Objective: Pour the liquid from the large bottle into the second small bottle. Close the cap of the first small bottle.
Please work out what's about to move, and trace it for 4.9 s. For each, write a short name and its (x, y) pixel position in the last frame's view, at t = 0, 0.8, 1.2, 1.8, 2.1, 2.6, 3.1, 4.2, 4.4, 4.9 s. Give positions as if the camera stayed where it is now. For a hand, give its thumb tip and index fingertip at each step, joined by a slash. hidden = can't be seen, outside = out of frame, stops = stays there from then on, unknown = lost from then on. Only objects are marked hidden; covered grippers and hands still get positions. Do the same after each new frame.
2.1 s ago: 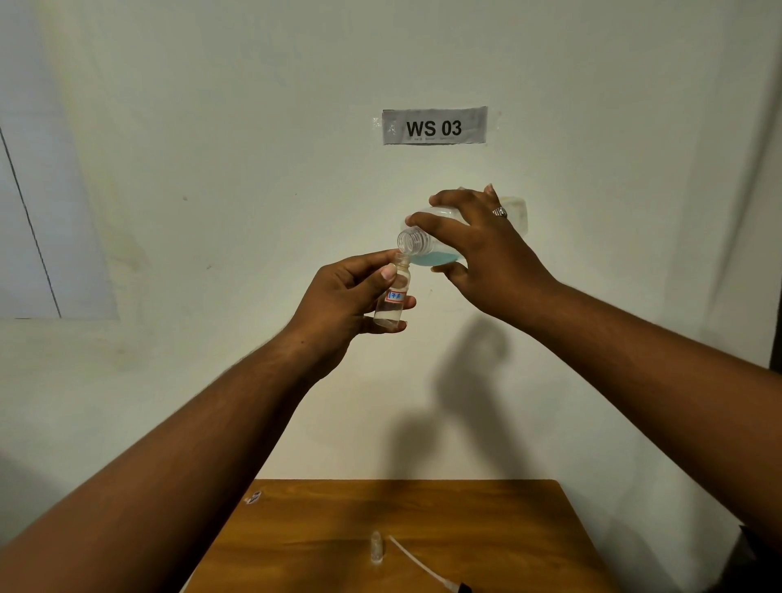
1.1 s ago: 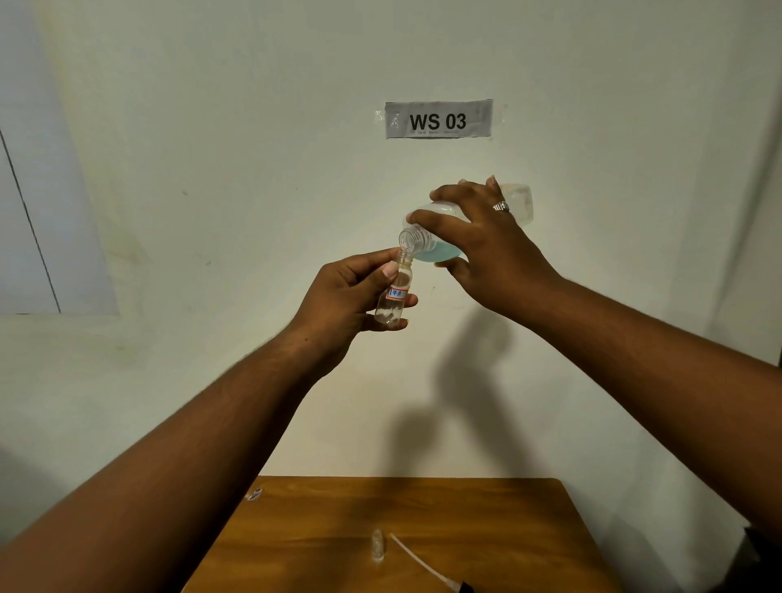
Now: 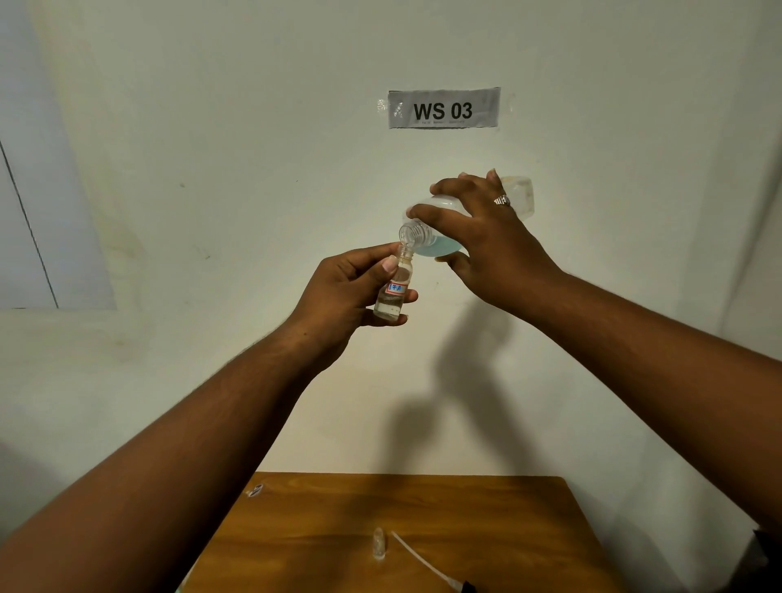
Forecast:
large clear labeled solution bottle: (466, 216) (455, 230) (441, 291) (454, 451) (463, 491) (468, 502) (471, 506) stops
small clear bottle: (395, 286) (389, 280) (387, 311) (344, 479) (329, 534) (324, 560) stops
small clear bottle: (379, 544) (379, 544) (379, 544) (379, 544) (379, 544) (379, 544) (379, 544) (380, 543) (381, 538) (388, 455)
small blue cap: hidden hidden outside outside outside outside outside outside outside (426, 450)
left hand: (390, 260)/(405, 247) (384, 254)/(399, 244) (382, 298)/(394, 291) (342, 484)/(345, 473) (327, 538)/(331, 525) (319, 567)/(325, 553) (319, 569)/(325, 552) (385, 550)/(378, 534) (384, 543)/(380, 532) (392, 456)/(390, 449)
right hand: (448, 253)/(418, 209) (432, 259)/(412, 208) (421, 307)/(423, 249) (445, 449)/(461, 412) (452, 485)/(471, 460) (463, 499)/(484, 472) (463, 505)/(483, 474) outside outside (432, 452)/(423, 443)

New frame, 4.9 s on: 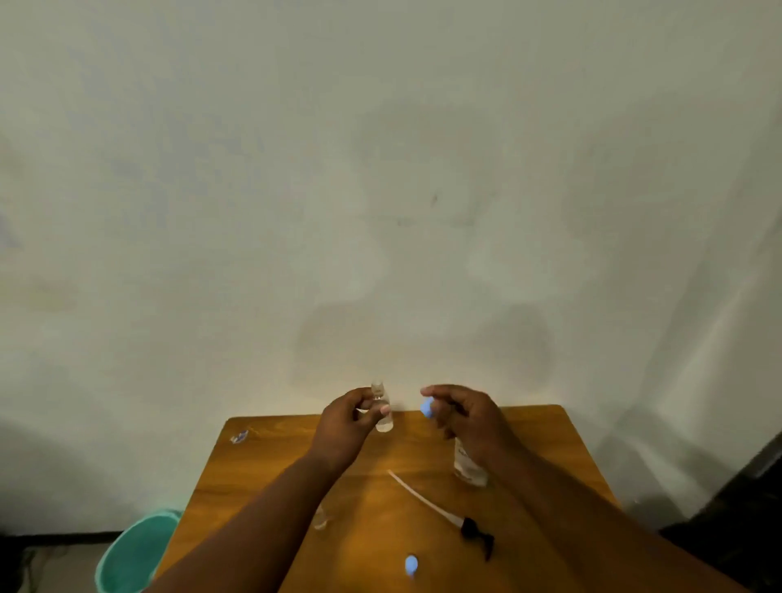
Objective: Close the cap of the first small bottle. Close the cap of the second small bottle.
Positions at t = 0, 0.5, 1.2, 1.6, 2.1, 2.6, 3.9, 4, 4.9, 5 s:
small clear bottle: (381, 407) (356, 207) (360, 124) (378, 141) (353, 147) (348, 171) (357, 463) (360, 473) (372, 486) (372, 486)
small blue cap: (428, 406) (402, 134) outside outside (342, 23) (340, 71) (358, 444) (361, 457) (371, 475) (371, 475)
left hand: (386, 409)/(383, 400) (349, 167)/(386, 182) (337, 53)/(388, 89) (373, 80)/(396, 115) (343, 82)/(370, 120) (340, 116)/(364, 137) (300, 467)/(302, 457) (288, 488)/(294, 478) (318, 522)/(313, 506) (320, 520)/(315, 505)
right hand: (434, 406)/(423, 397) (410, 98)/(408, 116) outside outside outside (369, 33)/outside (358, 453)/(356, 444) (362, 466)/(359, 454) (378, 534)/(392, 504) (383, 568)/(390, 537)

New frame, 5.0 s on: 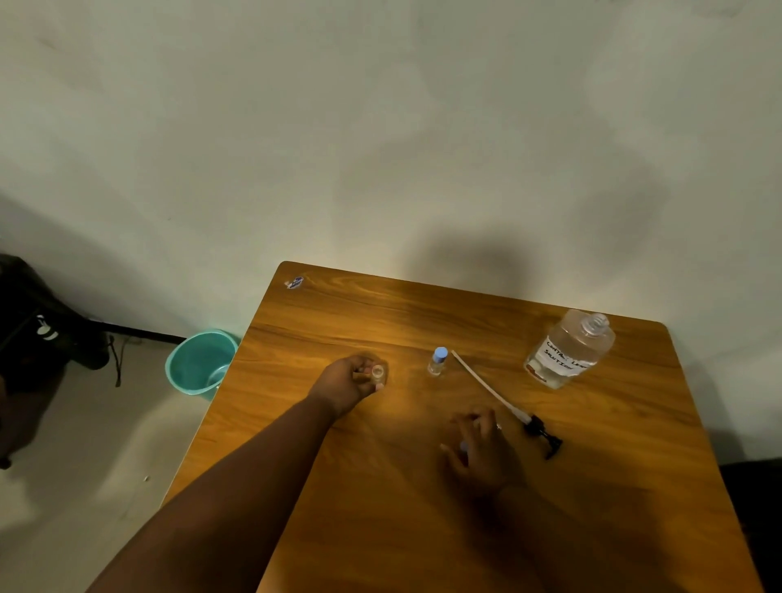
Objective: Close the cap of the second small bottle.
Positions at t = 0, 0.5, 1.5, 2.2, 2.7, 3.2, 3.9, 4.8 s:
small clear bottle: (378, 377) (384, 363) hidden hidden hidden hidden outside (378, 358)
small blue cap: (463, 449) (449, 404) hidden hidden hidden hidden hidden (378, 347)
left hand: (380, 385)/(375, 369) (387, 362)/(375, 361) unknown
right hand: (443, 444)/(450, 415) (431, 394)/(436, 391) unknown

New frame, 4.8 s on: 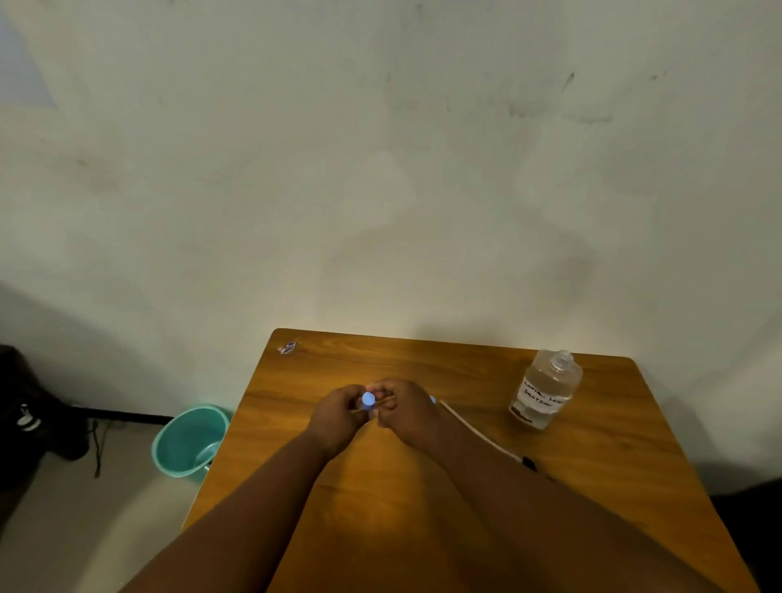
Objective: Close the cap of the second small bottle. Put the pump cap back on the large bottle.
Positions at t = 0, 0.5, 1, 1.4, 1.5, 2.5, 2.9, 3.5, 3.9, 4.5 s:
large clear labeled solution bottle: (545, 390) (545, 390) (545, 390) (545, 390) (545, 390) (550, 334) (582, 271) (725, 234) (767, 184) (737, 179)
small clear bottle: (369, 411) (372, 426) stops
small blue cap: (368, 400) (371, 415) stops
black pump cap with white tube: (528, 463) (528, 463) (528, 463) (524, 473) (525, 476) outside outside outside outside outside
left hand: (372, 414)/(375, 402) (372, 430)/(380, 415) (367, 385)/(338, 369) (481, 375)/(476, 343) (511, 390)/(505, 347) (576, 339)/(567, 304) (613, 284)/(599, 220) outside outside outside
right hand: (379, 414)/(369, 391) (385, 427)/(375, 405) (491, 444)/(491, 422) (521, 475)/(519, 447) (523, 478)/(520, 450) outside outside outside outside outside

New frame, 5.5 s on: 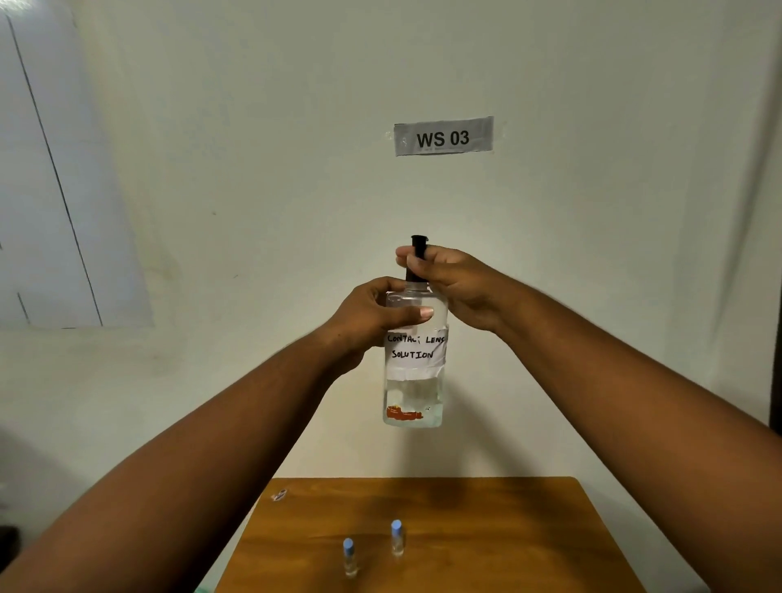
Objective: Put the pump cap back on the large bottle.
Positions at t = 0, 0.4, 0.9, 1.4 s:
large clear labeled solution bottle: (415, 355) (415, 360) (437, 414) (447, 521)
black pump cap with white tube: (417, 270) (416, 277) (430, 357) (444, 480)
left hand: (430, 316)/(419, 296) (429, 321)/(417, 305) (445, 400)/(432, 376) (455, 515)/(443, 481)
right hand: (409, 269)/(401, 260) (410, 282)/(406, 275) (421, 370)/(419, 358) (438, 489)/(437, 478)

